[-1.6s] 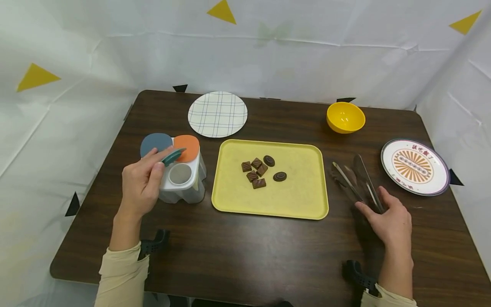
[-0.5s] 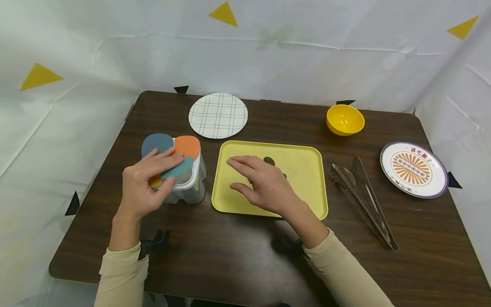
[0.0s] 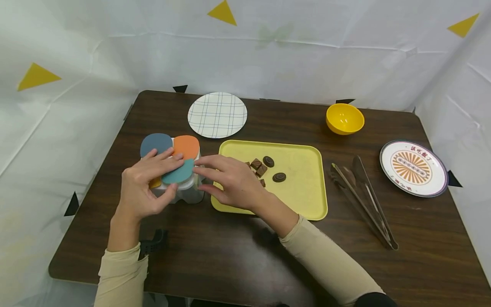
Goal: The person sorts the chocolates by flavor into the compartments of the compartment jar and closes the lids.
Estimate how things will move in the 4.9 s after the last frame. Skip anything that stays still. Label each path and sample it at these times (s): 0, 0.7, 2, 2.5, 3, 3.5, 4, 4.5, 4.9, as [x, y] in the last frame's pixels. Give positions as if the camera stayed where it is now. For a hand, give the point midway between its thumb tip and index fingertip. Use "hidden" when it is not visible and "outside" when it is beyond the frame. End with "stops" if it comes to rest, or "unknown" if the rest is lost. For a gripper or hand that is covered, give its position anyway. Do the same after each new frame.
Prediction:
right hand: [200, 180] [192, 184] [191, 183] [191, 184] [190, 184] [197, 152] [196, 156] [195, 167] [192, 171]

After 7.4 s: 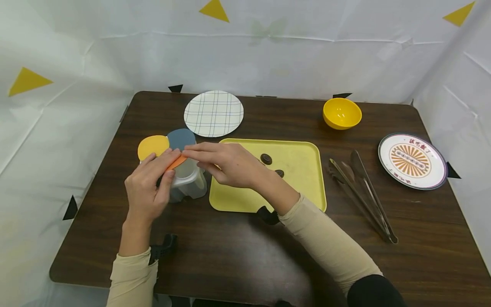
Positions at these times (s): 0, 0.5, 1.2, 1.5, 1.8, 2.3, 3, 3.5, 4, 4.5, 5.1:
metal tongs: [364, 196] [364, 196] [364, 196] [364, 196] [364, 196] [359, 186] [358, 186] [350, 175] [319, 173] [307, 181] [305, 181]
right hand: [196, 160] [208, 163] [305, 157] [341, 159] [361, 173] [356, 180] [356, 180] [349, 172] [319, 174] [304, 180] [301, 180]

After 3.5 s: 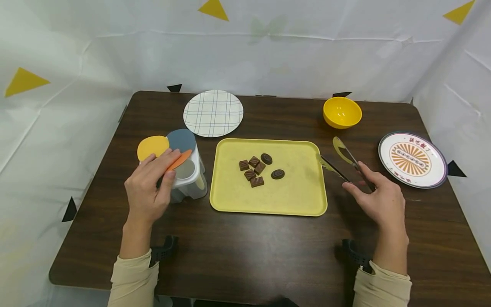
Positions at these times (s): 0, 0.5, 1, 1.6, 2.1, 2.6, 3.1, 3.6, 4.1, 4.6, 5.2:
metal tongs: [352, 175] [321, 173] [309, 181] [306, 181] [305, 181] [303, 174] [290, 170] [272, 166] [246, 165] [230, 163] [224, 163]
oval dark chocolate: [278, 174] [278, 174] [278, 174] [278, 173] [278, 172] [271, 164] [255, 162] [233, 164] [206, 166] [189, 166] [184, 168]
right hand: [349, 172] [320, 173] [304, 179] [302, 179] [302, 179] [300, 174] [287, 171] [270, 168] [246, 166] [230, 164] [224, 164]

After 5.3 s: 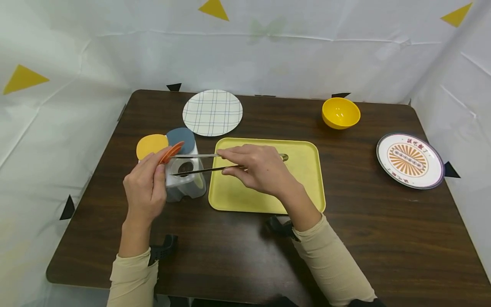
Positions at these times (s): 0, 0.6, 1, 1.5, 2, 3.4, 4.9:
metal tongs: [222, 162] [229, 172] [267, 162] [296, 162] [296, 164] [296, 163] [294, 158]
oval dark chocolate: [265, 158] [265, 158] [265, 158] [265, 158] [265, 158] [268, 154] [273, 146]
right hand: [223, 163] [231, 173] [266, 163] [292, 161] [292, 164] [293, 163] [291, 158]

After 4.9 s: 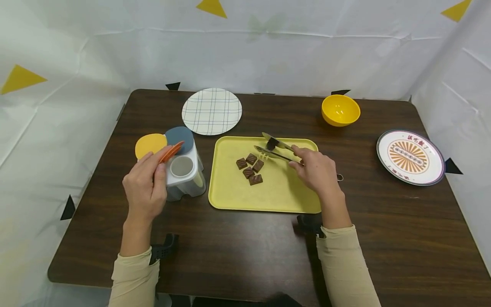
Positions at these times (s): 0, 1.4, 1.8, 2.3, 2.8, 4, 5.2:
metal tongs: [294, 156] [289, 149] [265, 154] [230, 160] [213, 164] [224, 164] [359, 168]
oval dark chocolate: [272, 144] [262, 142] [236, 148] [199, 159] [183, 165] hidden hidden
right hand: [291, 156] [285, 150] [264, 155] [233, 162] [217, 165] [228, 165] [357, 165]

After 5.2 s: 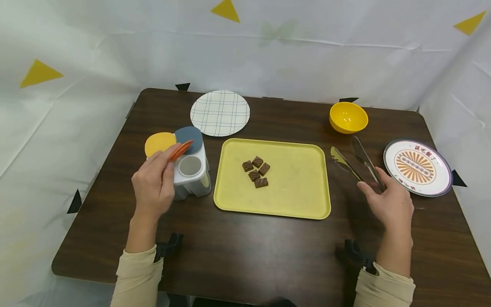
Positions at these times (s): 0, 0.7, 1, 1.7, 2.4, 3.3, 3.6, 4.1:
metal tongs: [367, 176] [368, 187] [367, 187] [367, 188] [364, 184] [369, 191] stops
left hand: [180, 155] [185, 157] [187, 159] [192, 163] unknown
right hand: [363, 172] [365, 180] [363, 181] [365, 181] [369, 172] [263, 169] [233, 172] [204, 179]

